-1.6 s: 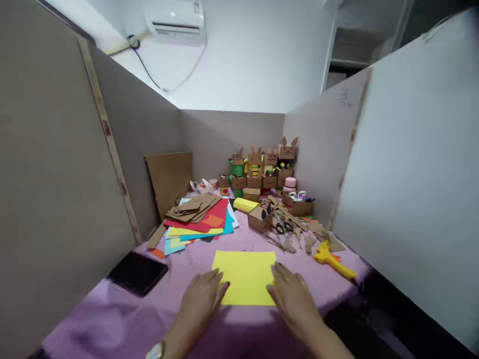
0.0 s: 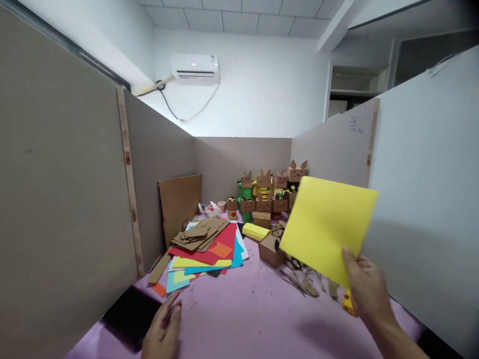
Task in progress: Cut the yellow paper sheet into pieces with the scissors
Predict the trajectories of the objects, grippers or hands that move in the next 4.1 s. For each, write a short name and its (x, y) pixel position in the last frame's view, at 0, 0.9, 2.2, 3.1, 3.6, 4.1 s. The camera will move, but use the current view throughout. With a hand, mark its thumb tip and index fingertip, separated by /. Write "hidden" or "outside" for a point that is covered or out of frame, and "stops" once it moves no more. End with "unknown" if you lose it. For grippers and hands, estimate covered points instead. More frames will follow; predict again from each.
yellow paper sheet: hidden (282, 279) (251, 328) (252, 335) (252, 341) (263, 330)
black-handled scissors: (293, 262) (293, 262) (293, 262) (296, 251) (324, 289) (324, 322)
left hand: (180, 304)/(180, 293) (202, 302)/(199, 292) (244, 283)/(255, 265) (250, 337)/(250, 315) (250, 336)/(251, 314) (269, 329)/(265, 299)

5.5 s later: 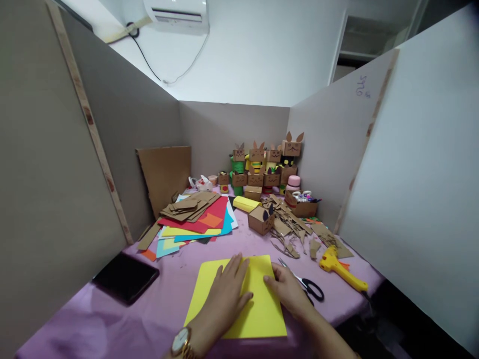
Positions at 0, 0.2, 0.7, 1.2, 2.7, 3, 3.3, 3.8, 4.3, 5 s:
yellow paper sheet: (239, 296) (235, 303) (237, 302) (236, 302) (236, 304) (233, 302) (233, 289) stops
black-handled scissors: (301, 281) (301, 281) (304, 284) (309, 290) (309, 332) (306, 333) (295, 296) (298, 300) (301, 305) (302, 314)
left hand: (245, 293)/(248, 262) (249, 268)/(252, 267) (245, 263)/(250, 267) (247, 265)/(250, 269) (258, 280)/(261, 261) (279, 332)/(279, 296) (273, 295)/(270, 274) (273, 290)/(273, 270) stops
right hand: (259, 276)/(255, 276) (276, 268)/(271, 268) (308, 296)/(305, 292) (315, 296)/(309, 295) (306, 337)/(301, 335) (304, 337)/(299, 339) (296, 298)/(292, 299) (302, 307)/(293, 298) (301, 307)/(292, 302) (304, 313)/(293, 308)

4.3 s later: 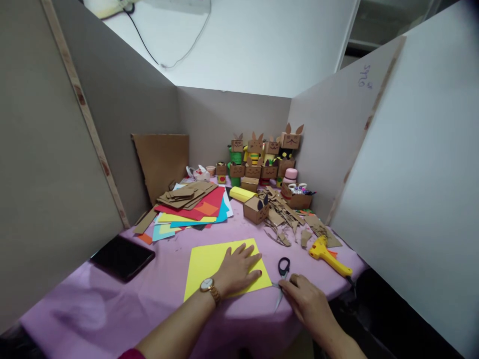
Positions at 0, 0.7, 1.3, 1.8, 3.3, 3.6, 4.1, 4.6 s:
black-handled scissors: (282, 282) (284, 288) (279, 291) (274, 293) (267, 294) stops
right hand: (287, 289)/(279, 284) (289, 294)/(279, 289) (284, 296)/(274, 293) (281, 298)/(270, 296) (273, 300)/(262, 298) stops

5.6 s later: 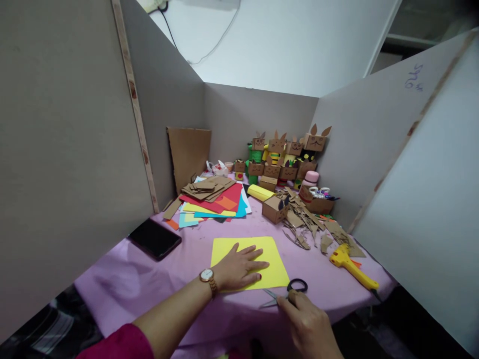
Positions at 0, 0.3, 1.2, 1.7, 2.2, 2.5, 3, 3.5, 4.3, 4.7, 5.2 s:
yellow paper sheet: (249, 262) (248, 262) (247, 262) (248, 264) (253, 263) (260, 264) stops
black-handled scissors: (281, 297) (276, 295) (271, 297) (277, 299) (282, 298) (286, 295) (283, 294) (280, 295) (270, 296) (270, 300) (265, 297)
left hand: (262, 279)/(270, 266) (262, 278)/(270, 266) (260, 276)/(269, 267) (247, 267)/(251, 254) (258, 267)/(260, 254) (267, 266)/(272, 258) (271, 278)/(274, 262) unknown
right hand: (291, 307)/(275, 298) (286, 307)/(270, 297) (279, 309)/(265, 302) (289, 310)/(272, 300) (294, 308)/(278, 299) (296, 303)/(281, 295) (294, 304)/(277, 297) (291, 305)/(274, 298) (281, 309)/(265, 302) (282, 315)/(264, 303) (274, 308)/(259, 302)

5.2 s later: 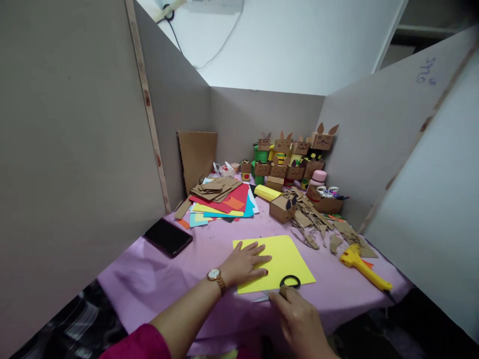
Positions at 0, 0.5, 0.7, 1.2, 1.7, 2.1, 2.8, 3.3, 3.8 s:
black-handled scissors: (275, 294) (274, 302) (269, 297) (267, 300) (261, 298) (258, 299) (308, 260) (318, 234) (317, 240)
right hand: (284, 305)/(269, 300) (283, 313)/(266, 302) (281, 311)/(263, 302) (273, 312)/(258, 303) (271, 312)/(255, 306) (268, 312)/(253, 310) (309, 268)/(299, 262) (311, 233)/(313, 232) (292, 246)/(297, 249)

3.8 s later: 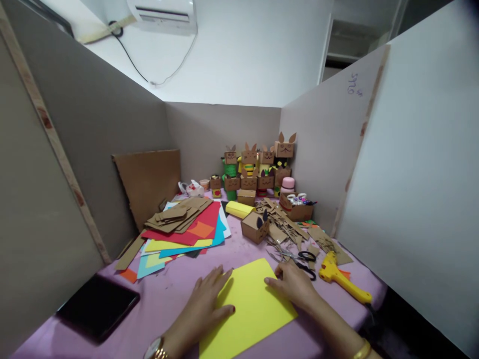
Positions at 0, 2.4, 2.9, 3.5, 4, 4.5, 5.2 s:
yellow paper sheet: (249, 305) (230, 260) (211, 256) (237, 263) (261, 302) (260, 300) (258, 294)
yellow paper half-sheet: hidden hidden hidden (159, 270) (160, 273) (204, 243) (206, 246)
right hand: (271, 277)/(277, 279) (246, 253)/(244, 257) (220, 231)/(223, 237) (265, 253)/(271, 254) (289, 298)/(296, 295) (290, 298)/(297, 295) (293, 308)/(297, 305)

